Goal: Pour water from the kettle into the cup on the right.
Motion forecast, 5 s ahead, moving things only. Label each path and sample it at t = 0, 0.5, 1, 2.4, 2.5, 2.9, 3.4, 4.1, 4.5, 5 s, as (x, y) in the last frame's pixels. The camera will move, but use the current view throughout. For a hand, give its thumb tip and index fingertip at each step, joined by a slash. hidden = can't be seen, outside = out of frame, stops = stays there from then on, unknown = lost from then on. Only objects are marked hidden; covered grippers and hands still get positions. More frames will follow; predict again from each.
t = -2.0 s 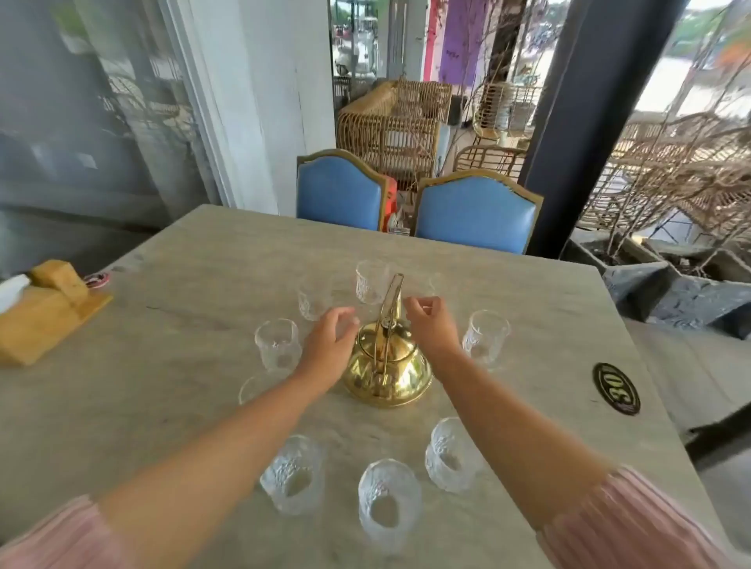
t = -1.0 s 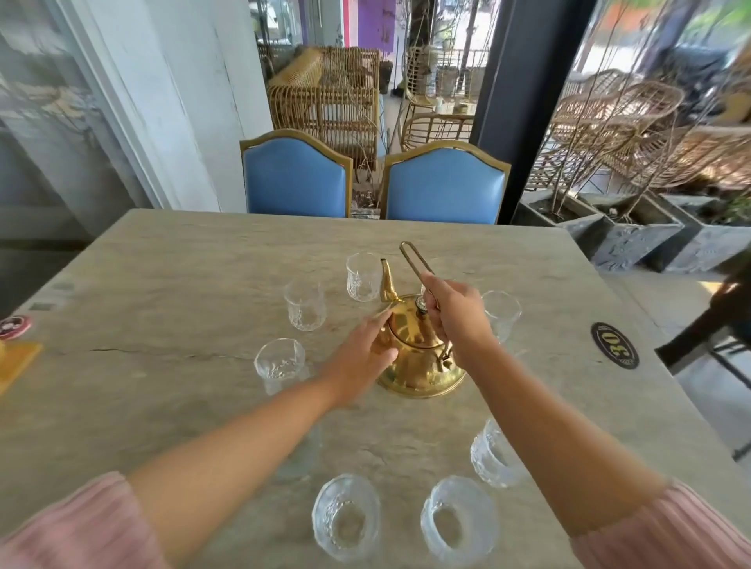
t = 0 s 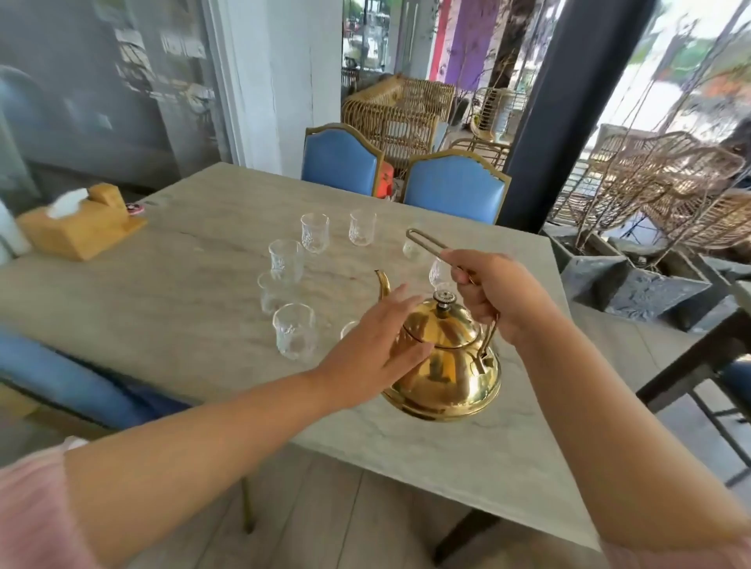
gold metal kettle: (442, 358) (444, 406) (438, 404) (443, 403) (443, 403) (443, 404) (439, 407) (484, 395) (529, 359) (525, 346)
left hand: (431, 343)/(427, 294) (417, 420)/(435, 362) (409, 424)/(427, 366) (416, 426)/(428, 367) (416, 426)/(428, 367) (415, 427)/(427, 367) (411, 429)/(429, 370) (458, 408)/(475, 354) (506, 382)/(510, 328) (505, 376)/(501, 322)
right hand: (439, 255)/(465, 279) (423, 306)/(442, 328) (404, 309)/(419, 327) (394, 309)/(415, 328) (393, 309)/(414, 328) (391, 311)/(409, 332) (405, 311)/(428, 332) (479, 299)/(502, 321) (497, 281)/(527, 296) (478, 277)/(505, 290)

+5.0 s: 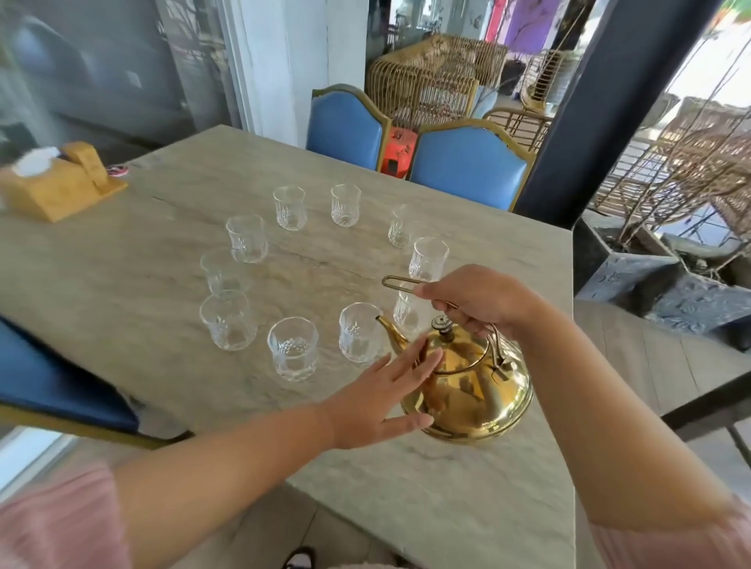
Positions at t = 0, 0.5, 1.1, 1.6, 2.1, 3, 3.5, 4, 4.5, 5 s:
gold metal kettle: (465, 380) (464, 372) (464, 367) (465, 365) (462, 366) (493, 372) (524, 351) (530, 329) (523, 319) (524, 311)
left hand: (432, 414)/(441, 345) (434, 409)/(441, 341) (433, 403)/(441, 336) (433, 401)/(440, 333) (432, 400)/(439, 334) (470, 389)/(484, 333) (495, 376)/(513, 317) (508, 358)/(513, 305) (500, 351)/(502, 298) (502, 344)/(503, 291)
right hand: (414, 287)/(443, 307) (405, 286)/(435, 301) (402, 279)/(432, 296) (400, 280)/(429, 295) (398, 283)/(429, 299) (484, 279)/(517, 300) (500, 252)/(514, 283) (486, 248)/(520, 271) (465, 247)/(494, 267) (462, 242)/(490, 261)

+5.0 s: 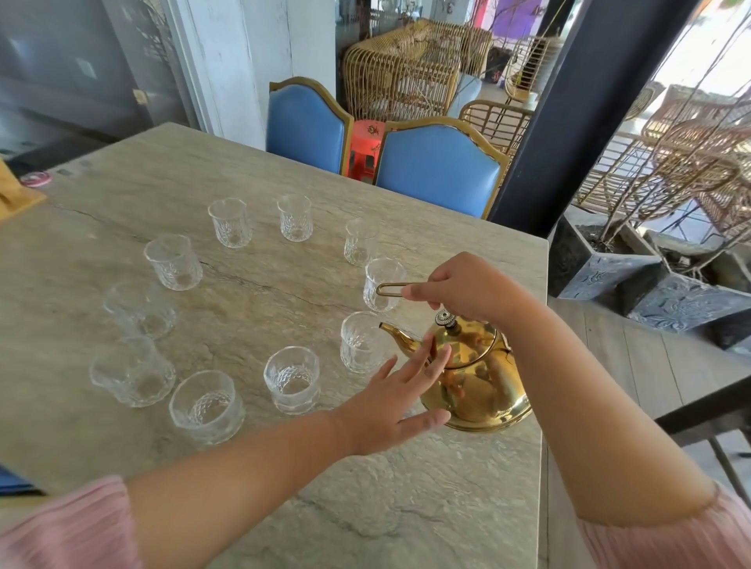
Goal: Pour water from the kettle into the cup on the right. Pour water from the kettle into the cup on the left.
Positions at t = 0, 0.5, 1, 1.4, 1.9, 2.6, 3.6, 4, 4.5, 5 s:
gold metal kettle: (473, 371) (475, 371) (475, 369) (476, 369) (484, 375) (505, 351) (467, 289) stops
left hand: (448, 409)/(450, 343) (450, 408)/(451, 343) (448, 404)/(452, 340) (450, 403)/(453, 341) (460, 410)/(464, 347) (491, 367)/(489, 308) (452, 313)/(457, 264) stops
right hand: (399, 285)/(433, 308) (399, 286)/(431, 309) (398, 286)/(430, 309) (396, 285)/(429, 308) (423, 285)/(460, 312) (478, 250)/(526, 278) (422, 217)/(458, 233) (420, 217)/(453, 234) (420, 218)/(454, 234) (419, 215)/(446, 236)

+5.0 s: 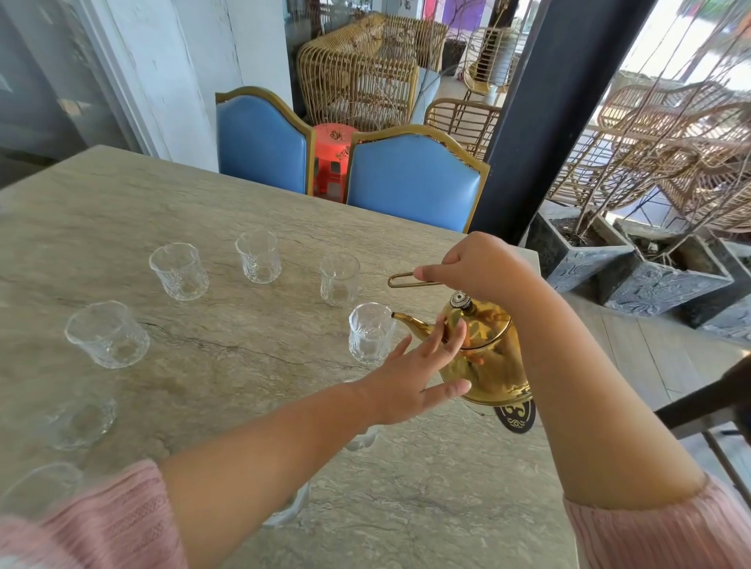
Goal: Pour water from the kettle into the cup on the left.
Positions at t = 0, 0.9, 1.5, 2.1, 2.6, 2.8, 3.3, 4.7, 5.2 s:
gold metal kettle: (483, 352) (482, 352) (496, 362) (484, 328) (448, 267) (438, 263) (428, 263) stops
left hand: (469, 381)/(465, 318) (465, 382)/(462, 318) (476, 387)/(477, 325) (473, 345)/(472, 290) (441, 286)/(437, 242) (432, 284)/(427, 242) (420, 278)/(417, 244) stops
right hand: (412, 266)/(449, 292) (408, 269)/(448, 292) (447, 266)/(498, 290) (460, 218)/(482, 256) (411, 190)/(453, 205) (393, 197)/(436, 206) (374, 203)/(414, 211) (360, 207)/(400, 214) (358, 208)/(395, 221)

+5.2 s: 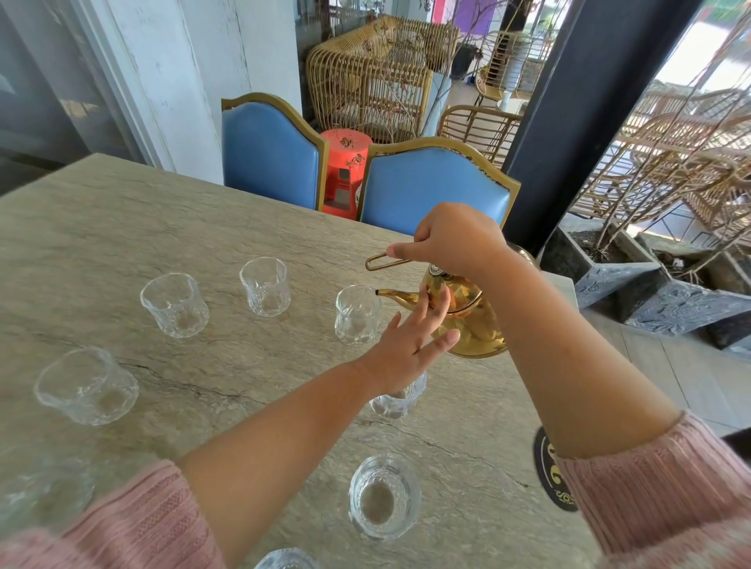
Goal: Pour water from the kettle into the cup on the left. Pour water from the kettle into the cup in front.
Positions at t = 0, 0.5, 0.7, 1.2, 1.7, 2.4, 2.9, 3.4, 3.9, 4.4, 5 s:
gold metal kettle: (468, 309) (466, 313) (469, 314) (494, 322) (604, 456) outside (173, 473) (213, 380) (233, 338) (238, 323) (244, 321)
left hand: (458, 332)/(448, 284) (456, 331)/(449, 285) (458, 331)/(453, 288) (481, 332)/(479, 288) (582, 466)/(566, 370) outside/(362, 476) (142, 473)/(202, 369) (189, 377)/(233, 314) (204, 337)/(243, 288) (187, 310)/(237, 265) (183, 303)/(241, 260)
right hand: (386, 245)/(430, 261) (394, 242)/(446, 255) (406, 242)/(456, 255) (470, 224)/(517, 253) (579, 286)/(635, 334) (332, 388)/(401, 429) (169, 291)/(188, 335) (198, 243)/(213, 244) (216, 218)/(226, 225) (218, 204)/(247, 220) (216, 195)/(252, 213)

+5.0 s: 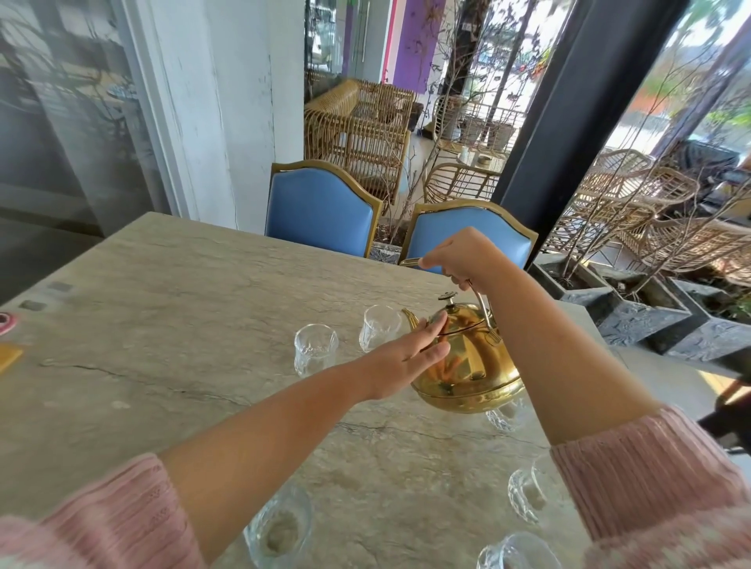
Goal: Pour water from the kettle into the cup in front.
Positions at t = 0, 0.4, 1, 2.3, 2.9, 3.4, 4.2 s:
gold metal kettle: (465, 357) (466, 355) (456, 361) (398, 393) (394, 385) (402, 383) (406, 380)
left hand: (450, 346)/(449, 311) (451, 344)/(449, 310) (446, 353)/(443, 319) (376, 413)/(378, 352) (372, 400)/(370, 344) (378, 398)/(376, 344) (382, 396)/(379, 340)
right hand: (420, 263)/(435, 274) (420, 260)/(436, 270) (424, 268)/(424, 271) (347, 291)/(349, 290) (335, 285)/(350, 291) (337, 289)/(355, 295) (339, 286)/(358, 289)

